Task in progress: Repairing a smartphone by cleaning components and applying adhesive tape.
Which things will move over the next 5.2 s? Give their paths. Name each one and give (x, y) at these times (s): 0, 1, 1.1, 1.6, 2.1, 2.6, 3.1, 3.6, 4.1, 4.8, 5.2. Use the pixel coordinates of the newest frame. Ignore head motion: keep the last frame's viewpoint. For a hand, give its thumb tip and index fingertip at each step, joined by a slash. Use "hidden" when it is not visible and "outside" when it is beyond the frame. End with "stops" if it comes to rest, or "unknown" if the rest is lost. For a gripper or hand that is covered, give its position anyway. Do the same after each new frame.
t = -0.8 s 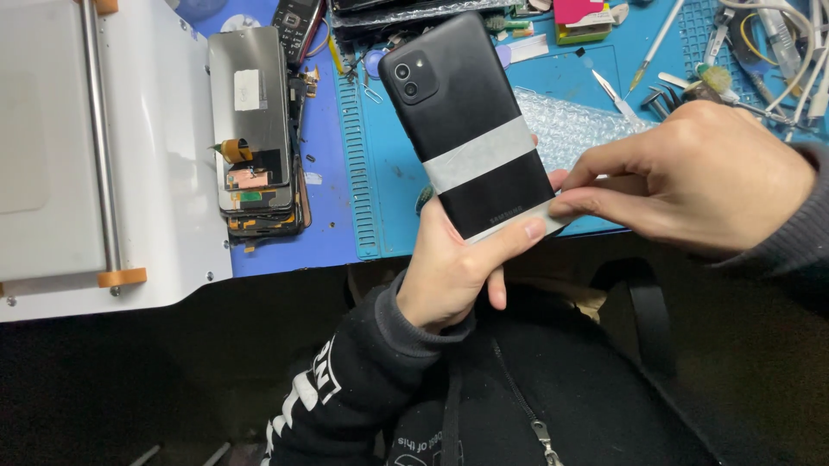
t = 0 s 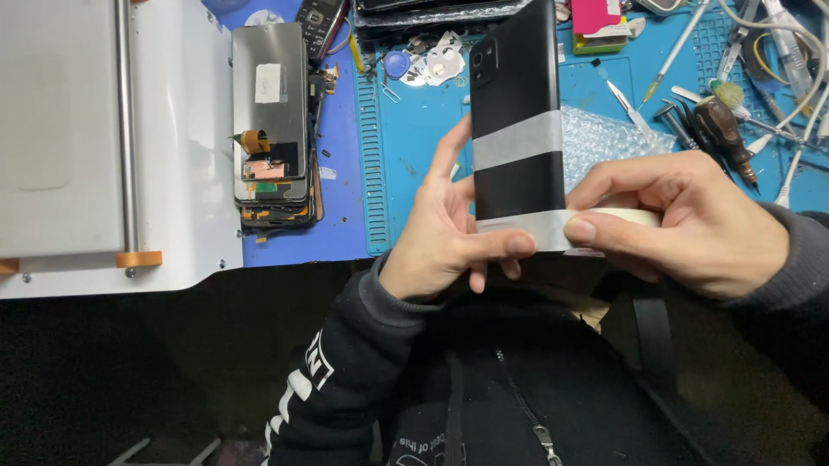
black smartphone with tape bands: (517, 127) (513, 124) (510, 125) (478, 135) (472, 142) (469, 147) (475, 131) (470, 121) (475, 118) (455, 110) (409, 90)
roll of masking tape: (624, 220) hidden hidden (649, 197) (644, 197) (638, 196) (633, 196) (612, 223) (609, 205) (597, 218) (660, 147)
left hand: (528, 243)/(484, 115) (545, 268)/(520, 102) (545, 267)/(521, 109) (542, 277)/(531, 129) (540, 277)/(540, 137) (547, 248)/(543, 139) (512, 236)/(529, 179) (544, 230)/(534, 209) (527, 216)/(527, 192) (538, 211)/(531, 185) (501, 160)/(499, 150)
right hand: (582, 232)/(574, 236) (571, 272)/(546, 254) (568, 272)/(545, 250) (598, 238)/(593, 217) (594, 222)/(597, 195) (586, 220)/(592, 196) (575, 221)/(572, 205) (562, 227)/(562, 224) (560, 203)/(548, 209) (558, 211)/(547, 205) (644, 152)/(656, 105)

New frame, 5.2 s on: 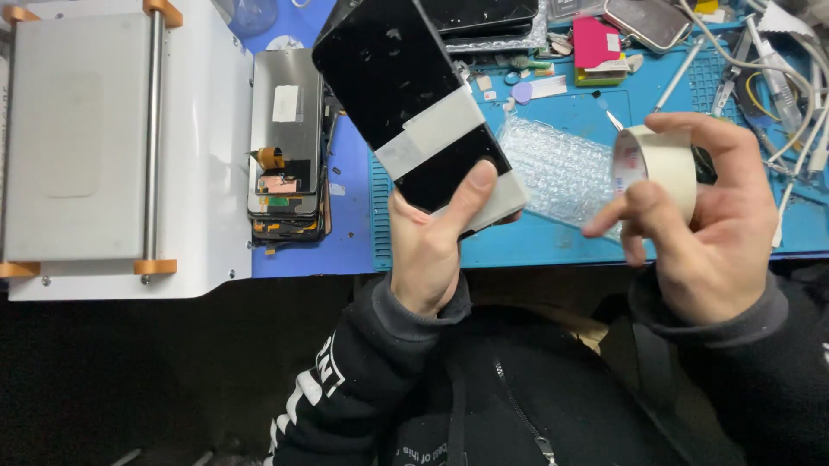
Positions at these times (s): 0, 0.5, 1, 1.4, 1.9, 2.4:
black smartphone with tape bands: (420, 114) (446, 133) (492, 128) (518, 123) (552, 175) (524, 209)
roll of masking tape: (654, 175) (606, 193) (603, 190) (607, 198) (648, 168) (632, 212)
left hand: (503, 181)/(502, 172) (531, 191)/(526, 183) (538, 207)/(534, 188) (495, 228)/(507, 203) (507, 266)/(517, 208) (485, 147)/(504, 118)
right hand: (638, 179)/(650, 135) (552, 198)/(590, 145) (563, 218)/(594, 150) (573, 217)/(599, 161) (603, 188)/(638, 128) (564, 238)/(624, 177)

